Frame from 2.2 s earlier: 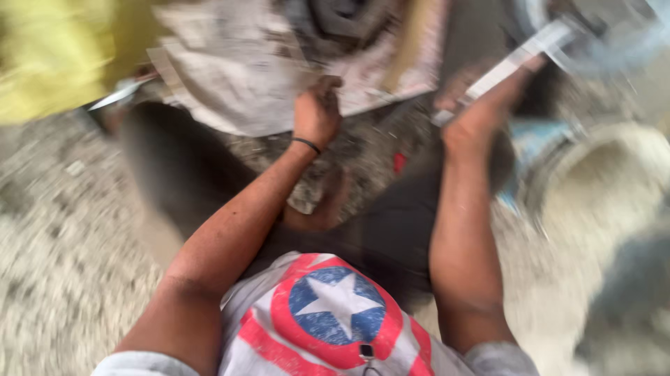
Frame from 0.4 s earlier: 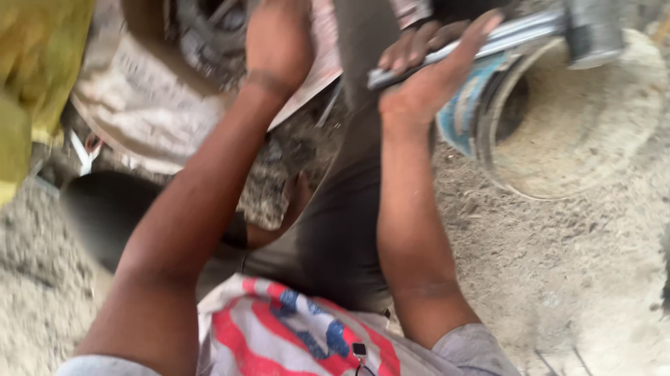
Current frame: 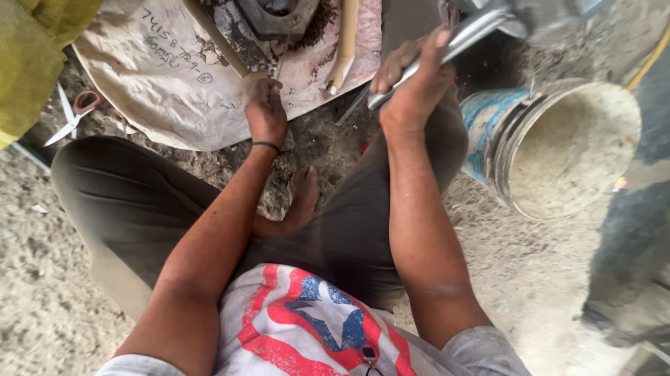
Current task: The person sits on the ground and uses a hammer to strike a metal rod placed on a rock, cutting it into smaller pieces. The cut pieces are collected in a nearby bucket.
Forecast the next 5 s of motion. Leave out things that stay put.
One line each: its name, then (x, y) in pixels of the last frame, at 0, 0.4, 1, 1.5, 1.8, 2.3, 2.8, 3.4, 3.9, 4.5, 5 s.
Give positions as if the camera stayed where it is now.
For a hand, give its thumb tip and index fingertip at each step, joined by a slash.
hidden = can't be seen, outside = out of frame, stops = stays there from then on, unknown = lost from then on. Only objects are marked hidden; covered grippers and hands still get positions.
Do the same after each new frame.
steel hammer: (484, 23) outside outside outside outside outside outside outside outside outside outside
thin copper wire piece: (282, 61) (258, 23) (210, 8) (207, 4) (212, 1) (213, 2) outside (213, 1) (214, 2) outside (218, 5)
left hand: (274, 85)/(276, 85) (245, 49)/(250, 49) (200, 41)/(207, 43) (199, 31)/(207, 36) (205, 29)/(213, 39) (205, 30)/(213, 33) (205, 26)/(212, 26) (206, 33)/(212, 32) (210, 33)/(215, 30) (205, 29)/(204, 21) (211, 42)/(213, 35)
right hand: (446, 37)/(412, 60) outside/(311, 13) outside outside outside outside outside outside outside outside outside

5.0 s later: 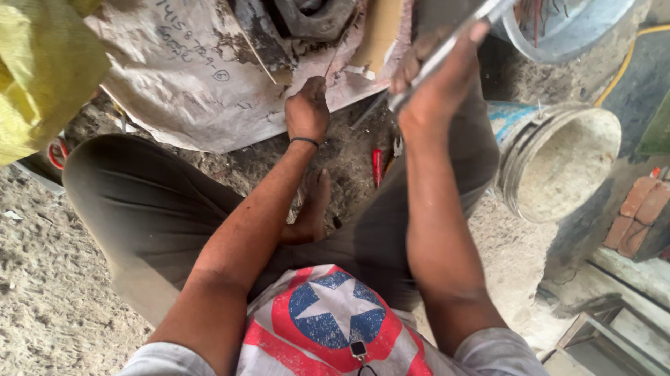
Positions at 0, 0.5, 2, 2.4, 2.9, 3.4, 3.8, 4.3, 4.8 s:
steel hammer: (479, 17) (532, 62) (575, 136) (566, 130) (430, 67) (376, 52) (411, 12) (385, 22) (409, 21)
thin copper wire piece: hidden hidden hidden (363, 129) (323, 63) (327, 56) stops
left hand: (321, 87)/(321, 80) (131, 173)/(123, 144) outside (339, 139)/(346, 133) (315, 90)/(319, 83) (316, 87)/(319, 84) (316, 85)/(317, 81) (312, 88)/(316, 83) (312, 89)/(315, 81)
right hand: (485, 31)/(436, 51) (524, 84)/(472, 82) (590, 116)/(554, 123) (580, 111)/(533, 120) (400, 57)/(396, 76) (353, 57)/(355, 68) (378, 39)/(374, 45) (374, 19)/(351, 40) (379, 25)/(360, 37)

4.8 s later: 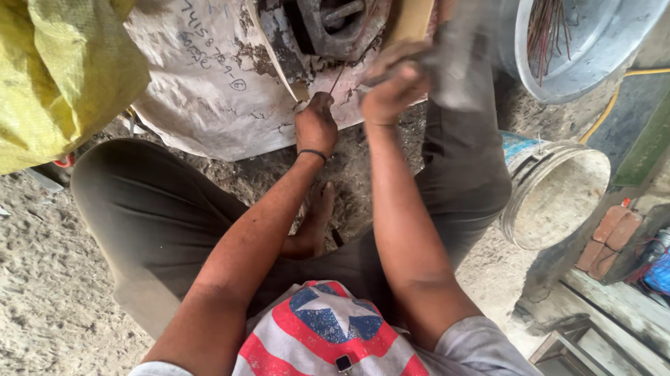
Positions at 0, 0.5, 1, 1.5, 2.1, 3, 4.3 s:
steel hammer: (431, 61) (474, 59) (466, 42) (439, 40) (478, 68) (385, 51) (512, 64)
thin copper wire piece: (338, 77) (340, 79) (340, 79) (340, 81) (353, 67) (349, 71) (347, 71)
right hand: (405, 62)/(382, 68) (443, 68)/(411, 66) (440, 58)/(409, 62) (426, 51)/(397, 68) (458, 87)/(423, 93) (372, 56)/(360, 84) (494, 81)/(452, 91)

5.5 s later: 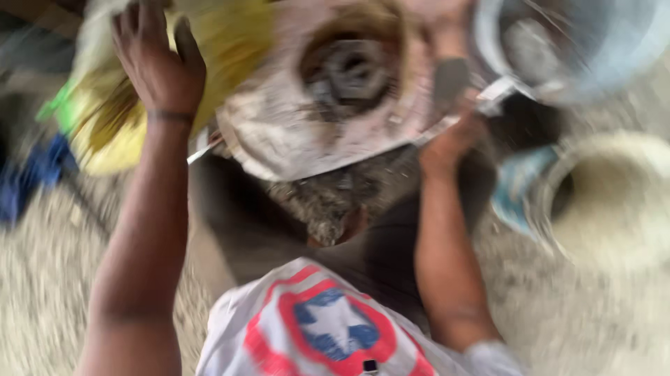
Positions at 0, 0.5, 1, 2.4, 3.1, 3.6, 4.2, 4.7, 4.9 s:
steel hammer: (497, 92) (560, 137) (556, 130) (393, 68) (401, 42) (408, 44) (408, 54) (395, 59) (434, 28)
left hand: (183, 43)/(171, 21) (507, 61)/(515, 56) unknown
right hand: (481, 91)/(464, 99) (562, 119)/(524, 124) (550, 113)/(514, 120) (385, 73)/(377, 91) (381, 51)/(373, 66) (392, 60)/(382, 73) (394, 59)/(382, 75) (387, 55)/(382, 72) (425, 32)/(407, 57)

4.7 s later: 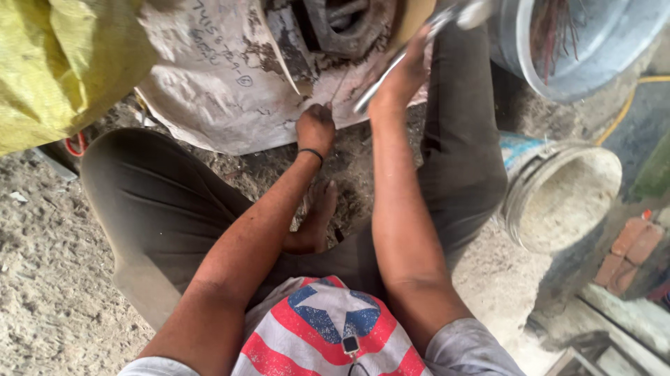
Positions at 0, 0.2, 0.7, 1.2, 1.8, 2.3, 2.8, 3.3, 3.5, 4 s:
steel hammer: (433, 28) (524, 21) (380, 43) (512, 65) (537, 80) (519, 120) (574, 163) (586, 157) (582, 150) (495, 87)
left hand: (330, 99)/(325, 114) (331, 99)/(327, 115) (325, 100)/(320, 113) (329, 106)/(321, 118) outside outside unknown
right hand: (426, 22)/(406, 39) (515, 26)/(463, 41) (375, 31)/(356, 66) (502, 75)/(462, 101) (536, 91)/(486, 100) (513, 112)/(493, 109) (581, 158)/(548, 148) (589, 151)/(547, 143) (582, 144)/(535, 139) (481, 87)/(442, 106)

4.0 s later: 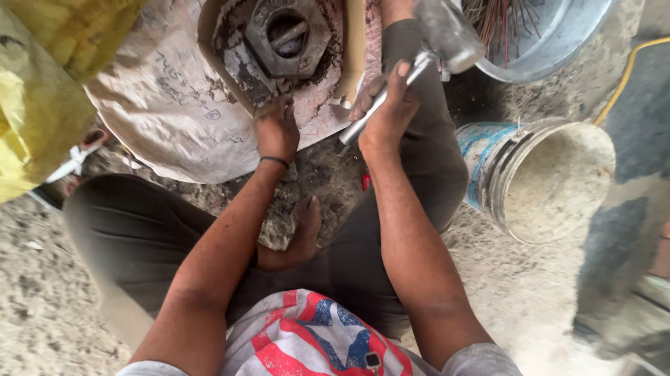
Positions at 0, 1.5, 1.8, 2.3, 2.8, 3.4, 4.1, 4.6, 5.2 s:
steel hammer: (421, 65) (325, 35) (347, 49) (380, 18) (384, 20) (443, 60) (491, 107) (532, 141) (532, 132)
thin copper wire piece: (287, 94) (300, 86) (301, 86) (303, 87) (304, 88) hidden hidden hidden hidden
left hand: (290, 108)/(290, 101) (297, 105)/(298, 101) (298, 107)/(299, 104) (297, 106)/(300, 103) (302, 107)/(302, 105) (199, 133)/(202, 124) (139, 29)/outside unknown
right hand: (404, 67)/(379, 94) (320, 41)/(313, 59) (328, 36)/(327, 36) (347, 40)/(329, 49) (384, 18)/(364, 52) (444, 70)/(413, 86) (481, 101)/(457, 105) (535, 124)/(501, 131) (537, 113)/(497, 123)

